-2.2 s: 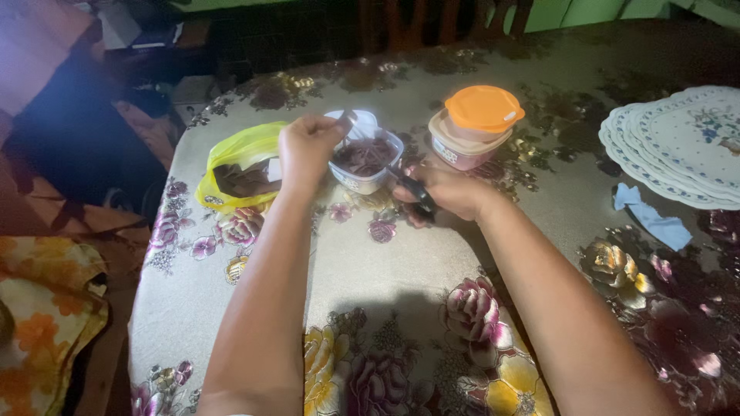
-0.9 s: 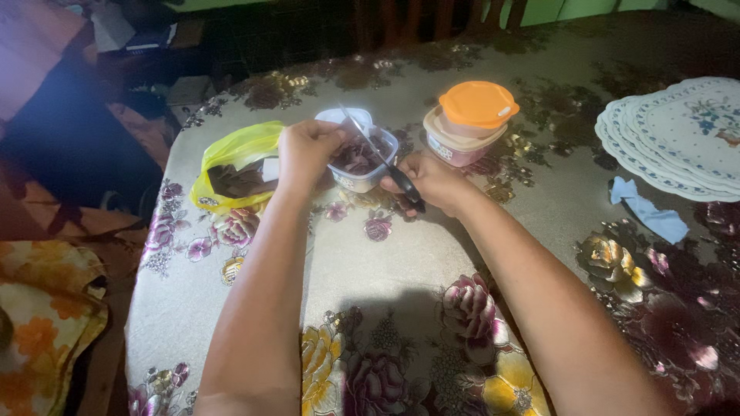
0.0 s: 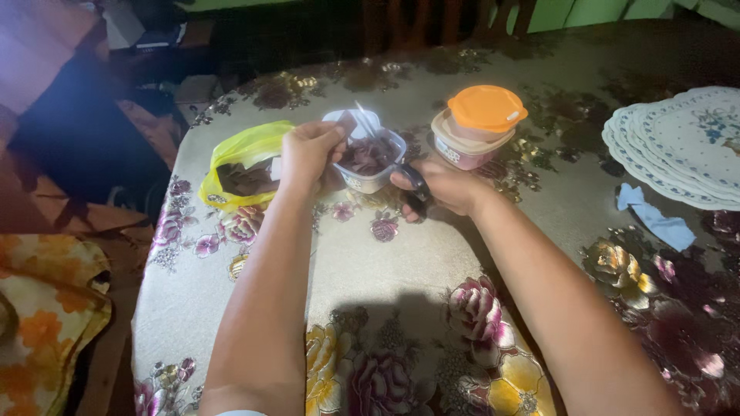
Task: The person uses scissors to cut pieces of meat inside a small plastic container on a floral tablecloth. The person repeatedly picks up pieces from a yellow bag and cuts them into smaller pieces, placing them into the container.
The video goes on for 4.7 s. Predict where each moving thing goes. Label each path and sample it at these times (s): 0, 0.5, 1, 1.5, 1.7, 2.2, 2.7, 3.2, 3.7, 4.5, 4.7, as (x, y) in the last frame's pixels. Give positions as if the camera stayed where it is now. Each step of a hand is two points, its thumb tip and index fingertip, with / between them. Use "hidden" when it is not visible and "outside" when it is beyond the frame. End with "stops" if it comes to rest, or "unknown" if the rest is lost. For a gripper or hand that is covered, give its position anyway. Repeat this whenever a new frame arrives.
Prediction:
black-handled scissors: (392, 161) (379, 170) (379, 165) (381, 164) (382, 168) (383, 174) (374, 173) (377, 169) stops
dark strip of meat: (345, 125) (348, 135) (353, 137) (353, 137) (349, 141) (344, 144) (345, 138) (351, 144) (353, 147) (348, 160) (347, 161)
left hand: (341, 131)/(341, 127) (344, 132)/(343, 127) (350, 137)/(349, 133) (349, 140)/(348, 139) (346, 145)/(347, 149) (339, 148)/(338, 150) (343, 133)/(343, 140) (350, 141)/(350, 148) (346, 144)/(346, 153) (351, 146)/(349, 152) (350, 139)/(351, 145)
right hand: (395, 175)/(392, 182) (385, 181)/(381, 187) (385, 172)/(384, 191) (384, 176)/(383, 187) (384, 180)/(384, 192) (384, 187)/(384, 196) (383, 182)/(380, 197) (381, 178)/(377, 186) (385, 174)/(388, 191) (378, 189)/(386, 197) (393, 178)/(385, 204)

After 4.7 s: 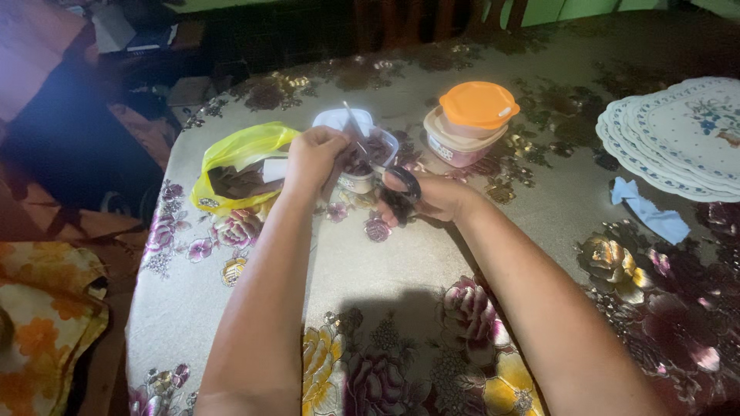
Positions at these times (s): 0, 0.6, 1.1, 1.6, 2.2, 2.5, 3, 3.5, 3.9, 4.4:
dark strip of meat: (342, 158) (345, 157) (340, 154) (337, 154) (331, 146) (339, 154) (340, 148) (338, 146) (339, 148) (334, 131)
left hand: (345, 137)/(346, 143) (349, 144)/(347, 148) (342, 143)/(341, 149) (335, 145)/(334, 154) (327, 131)/(330, 135) (342, 141)/(341, 146) (338, 137)/(340, 140) (333, 144)/(335, 150) (334, 148)/(334, 153) (328, 130)/(330, 137)
right hand: (388, 175)/(381, 201) (382, 175)/(381, 191) (378, 182)/(382, 194) (379, 187)/(384, 195) (380, 179)/(380, 196) (379, 177)/(379, 194) (376, 178)/(378, 191) (376, 183)/(380, 193) (375, 187)/(381, 197) (389, 165)/(386, 186)

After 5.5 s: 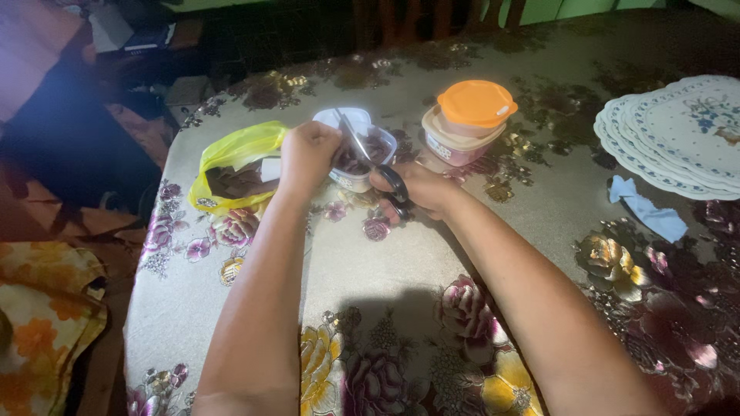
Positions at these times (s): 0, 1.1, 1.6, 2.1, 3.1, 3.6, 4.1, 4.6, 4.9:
dark strip of meat: (342, 136) (334, 138) (338, 141) (343, 144) (344, 136) (346, 137) (342, 138) (332, 125) (337, 126)
left hand: (338, 135)/(336, 138) (327, 141)/(328, 149) (335, 139)/(335, 155) (341, 143)/(340, 155) (333, 141)/(342, 137) (342, 146)/(334, 136) (337, 150)/(338, 151) (329, 132)/(330, 137) (337, 130)/(337, 139)

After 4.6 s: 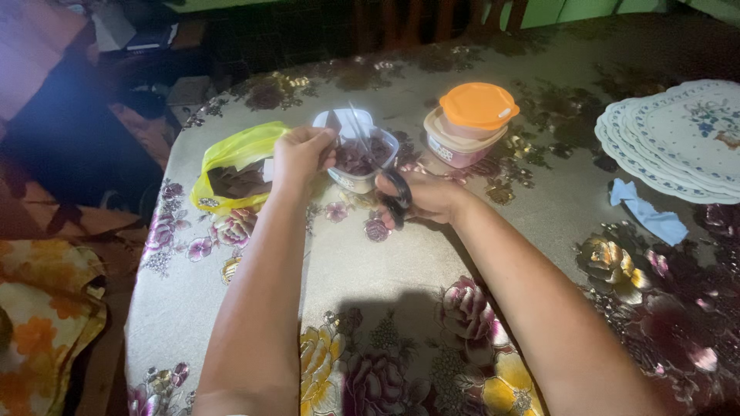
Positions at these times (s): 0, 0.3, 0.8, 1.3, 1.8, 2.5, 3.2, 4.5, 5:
black-handled scissors: (375, 165) (368, 169) (371, 166) (371, 167) (376, 168) (368, 172) (365, 165) (358, 160) (361, 159)
dark strip of meat: (332, 126) (337, 127) (347, 136) (344, 134) stops
left hand: (329, 133)/(331, 137) (337, 130)/(337, 140) (347, 139)/(346, 146) (343, 140)/(344, 144) (336, 142)/(336, 146) (337, 132)/(337, 137) (340, 135)/(342, 139) (334, 129)/(336, 131) (337, 131)/(339, 133)
right hand: (378, 178)/(371, 191) (375, 180)/(370, 197) (373, 175)/(370, 190) (371, 181)/(372, 191) (373, 182)/(377, 193) (368, 182)/(370, 199) (366, 180)/(367, 190) (359, 176)/(362, 182) (359, 173)/(360, 181)

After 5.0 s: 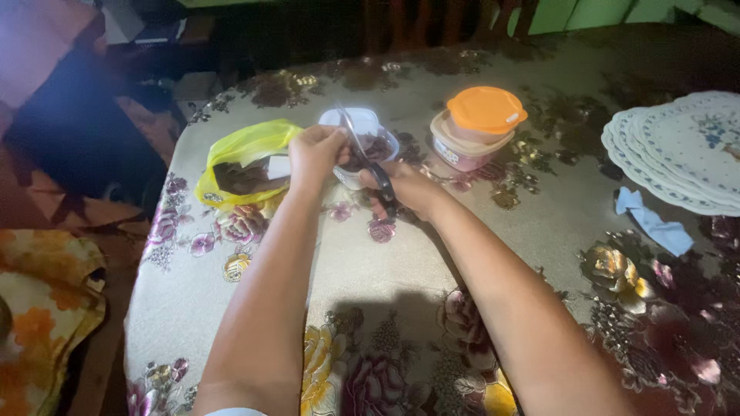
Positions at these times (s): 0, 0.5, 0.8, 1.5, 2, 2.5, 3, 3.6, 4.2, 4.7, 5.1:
black-handled scissors: (365, 162) (373, 161) (378, 164) (377, 162) (376, 159) (380, 162) (381, 163) (384, 159) (378, 165) (383, 164) (386, 160)
right hand: (363, 175)/(363, 184) (367, 180)/(379, 186) (372, 181)/(381, 188) (380, 174)/(373, 184) (381, 172)/(376, 191) (381, 176)/(381, 184) (383, 180)/(387, 186) (385, 173)/(387, 191) (377, 181)/(377, 188) (380, 184)/(388, 186) (385, 174)/(389, 180)

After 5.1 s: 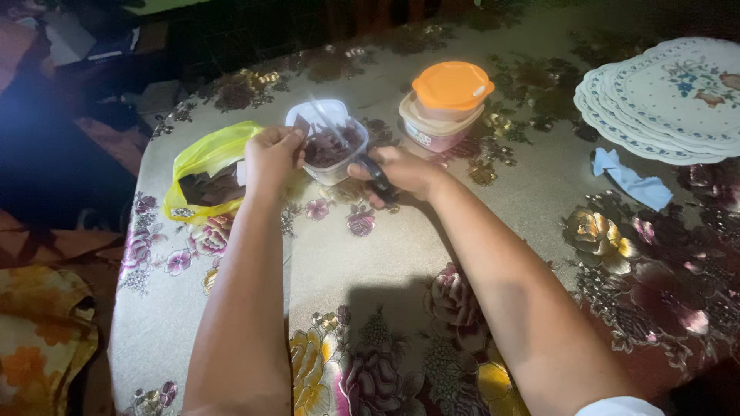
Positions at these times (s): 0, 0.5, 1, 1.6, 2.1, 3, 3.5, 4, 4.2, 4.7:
dark strip of meat: (302, 125) (316, 136) (315, 134) (302, 127) (315, 133) (307, 132) (310, 134) (311, 130) (311, 131) (306, 134)
left hand: (300, 134)/(303, 135) (314, 141)/(314, 148) (313, 140)/(314, 144) (299, 131)/(302, 136) (313, 138)/(313, 142) (303, 140)/(307, 142) (307, 135)/(310, 139) (307, 135)/(311, 137) (306, 137)/(310, 137) (307, 137)/(308, 147)
right hand: (353, 168)/(359, 174) (344, 182)/(353, 189) (347, 179)/(359, 188) (353, 170)/(358, 182) (346, 180)/(354, 188) (354, 173)/(358, 177) (344, 185)/(355, 189) (345, 186)/(361, 184) (347, 188)/(365, 182) (351, 187)/(366, 181)

